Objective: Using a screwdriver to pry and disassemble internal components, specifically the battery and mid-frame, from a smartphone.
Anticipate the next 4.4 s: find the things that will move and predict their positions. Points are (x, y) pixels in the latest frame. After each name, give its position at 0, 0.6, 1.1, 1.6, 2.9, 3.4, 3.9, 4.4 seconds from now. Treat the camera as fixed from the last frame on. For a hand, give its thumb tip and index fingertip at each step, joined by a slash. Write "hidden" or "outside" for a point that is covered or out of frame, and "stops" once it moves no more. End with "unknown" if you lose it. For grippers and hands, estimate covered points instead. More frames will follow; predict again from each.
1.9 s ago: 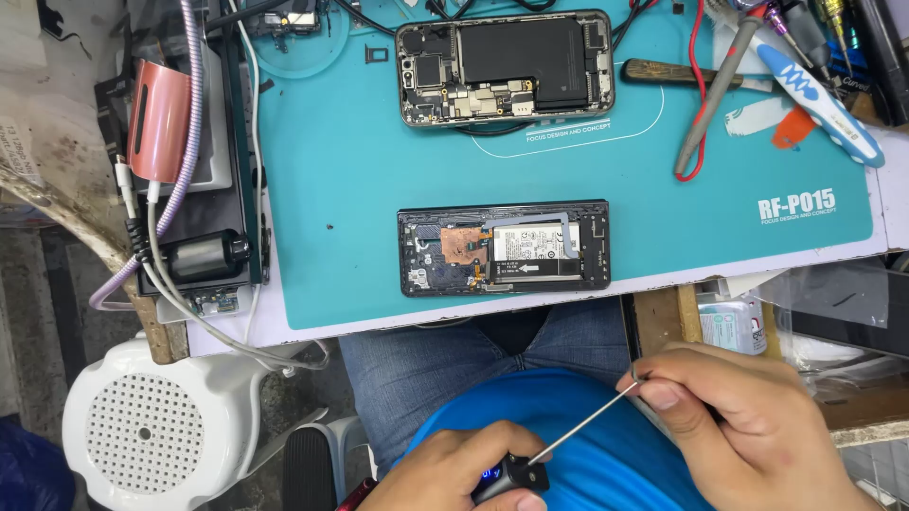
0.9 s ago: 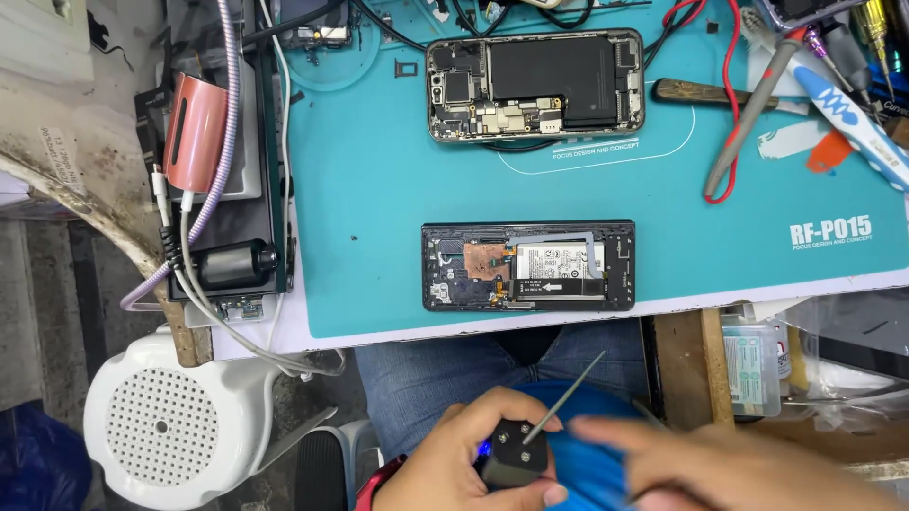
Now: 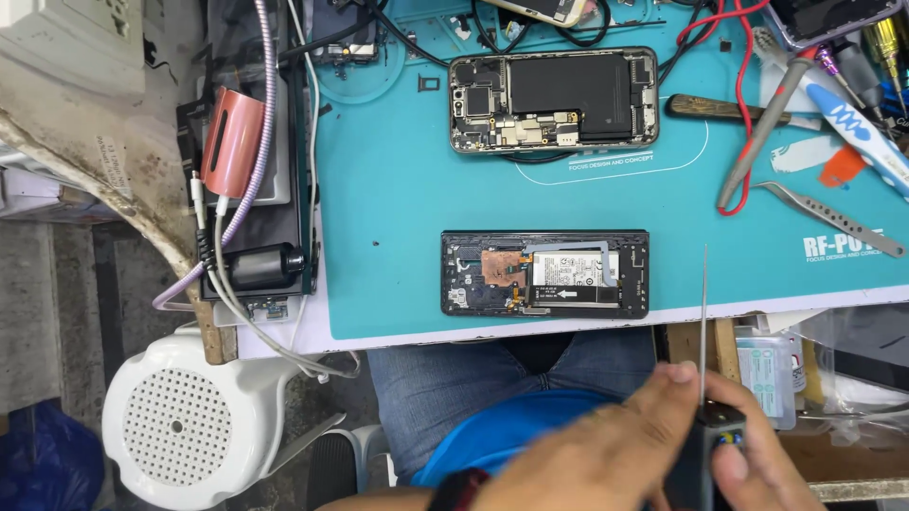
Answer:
black electric screwdriver with long thin shaft: (710, 434) (708, 445) (690, 443) (699, 437) (698, 417) (776, 383) (784, 393) (792, 400)
narrow black opened smartphone with white battery and copper patch: (545, 274) (546, 288) (547, 304) (548, 303) (547, 303) (544, 280) (546, 257) (544, 256)
left hand: (656, 488)/(691, 378) (588, 342)/(586, 231) (600, 352)/(580, 239) (589, 353)/(583, 238) (585, 353)/(585, 239) (569, 343)/(604, 239) (541, 305)/(612, 245) (546, 314)/(613, 244)
right hand: (721, 454)/(687, 377) (728, 443)/(656, 408) (689, 441)/(646, 412) (696, 435)/(650, 401) (688, 417)/(655, 382) (759, 402)/(729, 340) (771, 411)/(750, 350) (779, 414)/(752, 365)

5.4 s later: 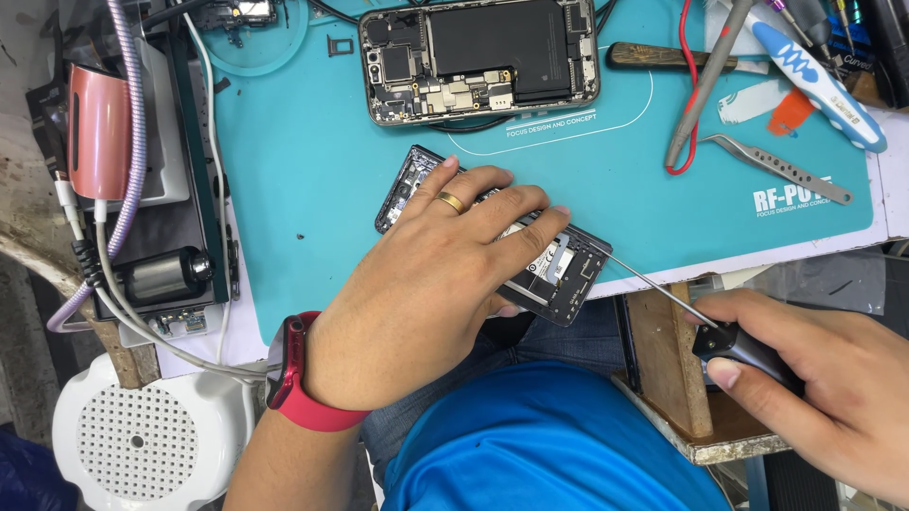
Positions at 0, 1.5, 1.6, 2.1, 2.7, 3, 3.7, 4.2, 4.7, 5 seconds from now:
black electric screwdriver with long thin shaft: (733, 346) (788, 335) (757, 392) (692, 489) (564, 418) (559, 436) (486, 430) (499, 441) (509, 447) (509, 449)
curved metal tweezers: (783, 169) (783, 169) (783, 169) (783, 169) (783, 169) (783, 169) (695, 358) (692, 369) stops
left hand: (499, 297)/(562, 217) (493, 293)/(553, 236) (511, 334)/(576, 286) (560, 466)/(515, 480) (594, 484)/(587, 364) (602, 469)/(591, 380) (514, 445)/(515, 385) (531, 455)/(533, 395) (537, 463)/(542, 401) (536, 464)/(539, 406)
right hand: (716, 365)/(695, 314) (775, 350)/(740, 297) (753, 429)/(708, 354) outside/(664, 484) (608, 472)/(594, 350) (770, 251)/(773, 197) (677, 357)/(653, 327) (662, 371)/(629, 349) (659, 369)/(637, 354) (661, 366)/(647, 355)

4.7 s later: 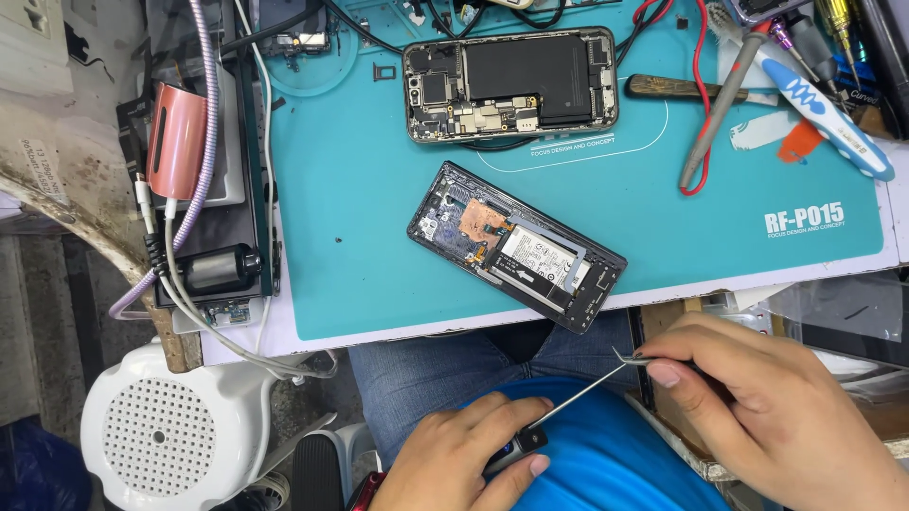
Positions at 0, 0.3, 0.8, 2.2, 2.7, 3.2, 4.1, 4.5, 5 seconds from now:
black electric screwdriver with long thin shaft: (517, 446) (517, 448) (530, 468) (469, 494) (453, 469) (499, 477) (433, 436) (601, 445) (702, 316)
curved metal tweezers: (696, 372) (697, 373) (739, 381) hidden (685, 434) (616, 495) (793, 213) (802, 207) (802, 207)
left hand: (543, 461)/(551, 404) (543, 462)/(548, 409) (556, 497)/(556, 454) outside/(502, 487) (502, 506)/(484, 455) outside/(560, 458) (460, 433)/(469, 387) (592, 485)/(590, 366) (544, 402)/(451, 287)
right hand: (663, 375)/(642, 361) (665, 372)/(653, 362) (749, 378)/(739, 354) (844, 363)/(827, 351) (652, 445)/(622, 412) (597, 494)/(575, 462) (801, 224)/(791, 193) (610, 481)/(587, 371) (650, 368)/(648, 280)

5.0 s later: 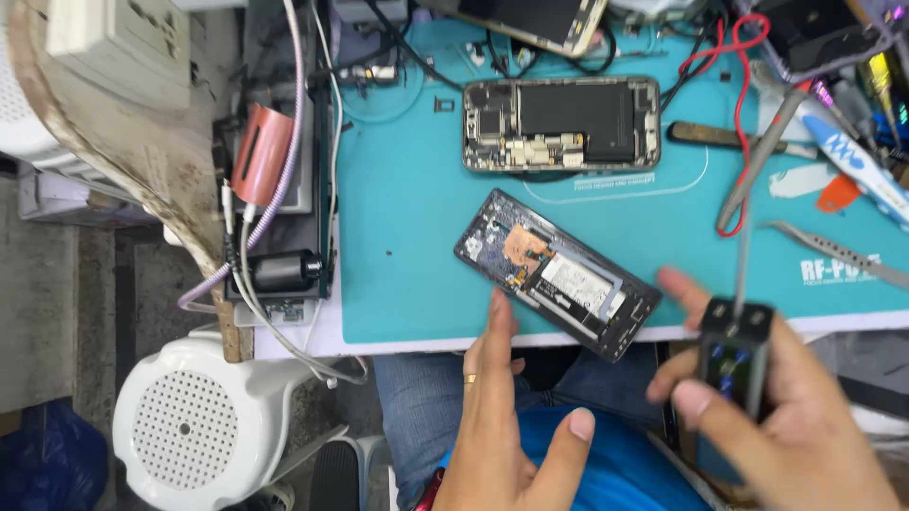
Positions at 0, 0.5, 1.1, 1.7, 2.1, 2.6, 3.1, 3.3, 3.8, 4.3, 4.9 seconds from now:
black electric screwdriver with long thin shaft: (734, 348) (659, 435) (682, 493) (657, 501) (656, 500) (658, 503) (668, 506) (668, 503) (662, 490) (654, 479) (655, 474)
narrow black opened smartphone with white battery and copper patch: (557, 274) (556, 297) (611, 275) (609, 261) (609, 260) (608, 259) (587, 260) (586, 259) (585, 257) (590, 253) (592, 253)
left hand: (578, 413)/(496, 299) (590, 389)/(519, 290) (563, 348)/(577, 302) (595, 364)/(560, 309) (594, 359)/(557, 308) (596, 355)/(555, 314) (611, 358)/(577, 340) (612, 356)/(579, 343) (605, 359)/(570, 336) (599, 358)/(556, 322) (596, 354)/(556, 320)
right hand: (680, 394)/(681, 310) (665, 468)/(622, 403) outside/(647, 467) (651, 510)/(624, 481) outside/(622, 480) outside/(623, 484) outside/(629, 488) outside/(628, 485) (666, 506)/(624, 472) (652, 492)/(620, 460) (651, 482)/(620, 451)

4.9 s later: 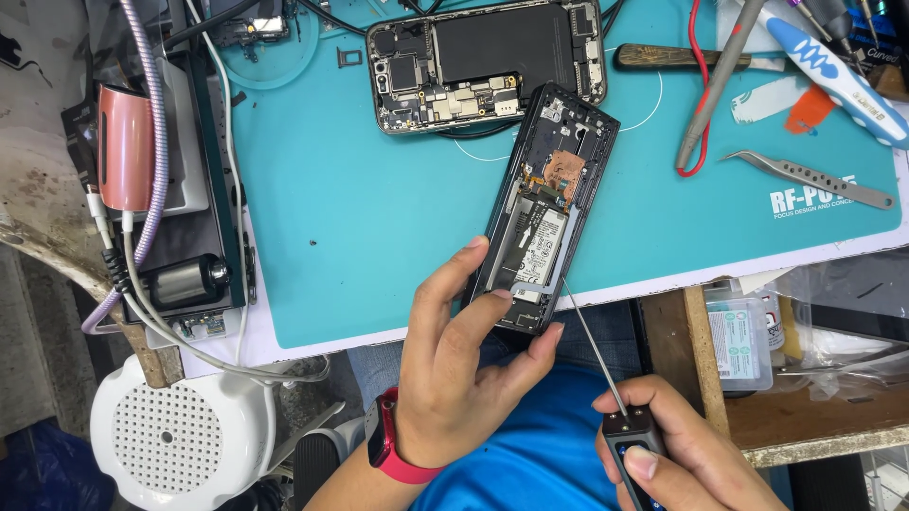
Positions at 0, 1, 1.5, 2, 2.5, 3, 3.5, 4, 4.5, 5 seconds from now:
black electric screwdriver with long thin shaft: (632, 436) (632, 438) (638, 426) (717, 418) (720, 412) (754, 401) (869, 402) (582, 469) (502, 438) (505, 435)
narrow black opened smartphone with white battery and copper patch: (544, 212) (562, 212) (563, 212) (581, 224) (588, 219) (579, 229) stops
left hand: (554, 329)/(502, 299) (541, 314)/(506, 278) (538, 313)/(504, 277) (527, 313)/(533, 274) (540, 283)/(557, 290) (510, 486)/(538, 432) (529, 468)/(527, 404) outside/(664, 427) (539, 452)/(574, 414) (560, 479)/(573, 413)
right hand: (627, 446)/(596, 415) (626, 451)/(598, 418) (633, 434)/(602, 403) (716, 434)/(679, 387) (721, 425)/(676, 381) (764, 417)/(706, 375) (851, 431)/(827, 372) (764, 468)/(701, 387) (829, 335)/(872, 266) (790, 355)/(841, 248)

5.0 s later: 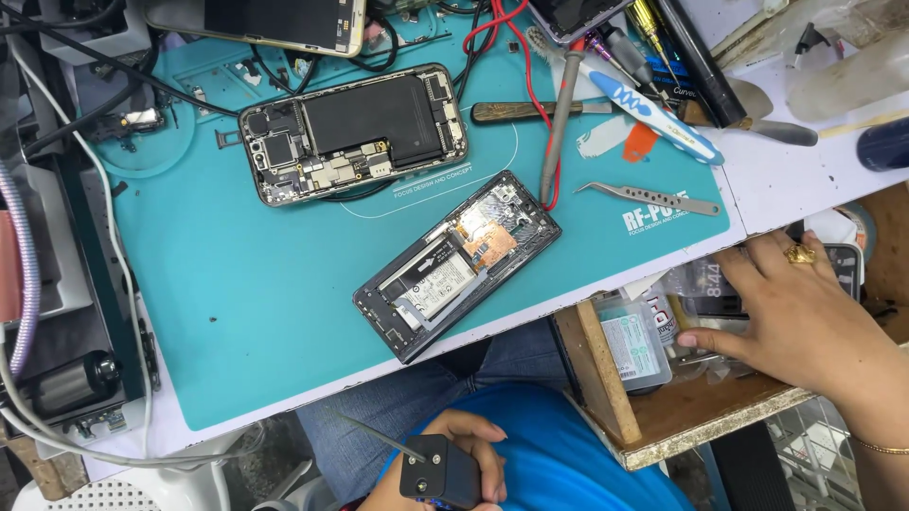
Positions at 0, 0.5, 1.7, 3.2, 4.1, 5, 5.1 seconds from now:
black electric screwdriver with long thin shaft: (433, 468) (435, 469) (433, 478) (583, 440) (560, 451) (555, 447) (553, 446)
left hand: (488, 502)/(497, 433) (492, 509)/(496, 433) outside/(501, 439) (422, 333)/(368, 257) (429, 328)/(368, 272) stops
right hand: (687, 343)/(709, 242) (712, 325)/(717, 244) (746, 327)/(711, 251) (604, 444)/(555, 417) (568, 452)/(524, 438) (562, 448)/(520, 434) (559, 447)/(519, 432)

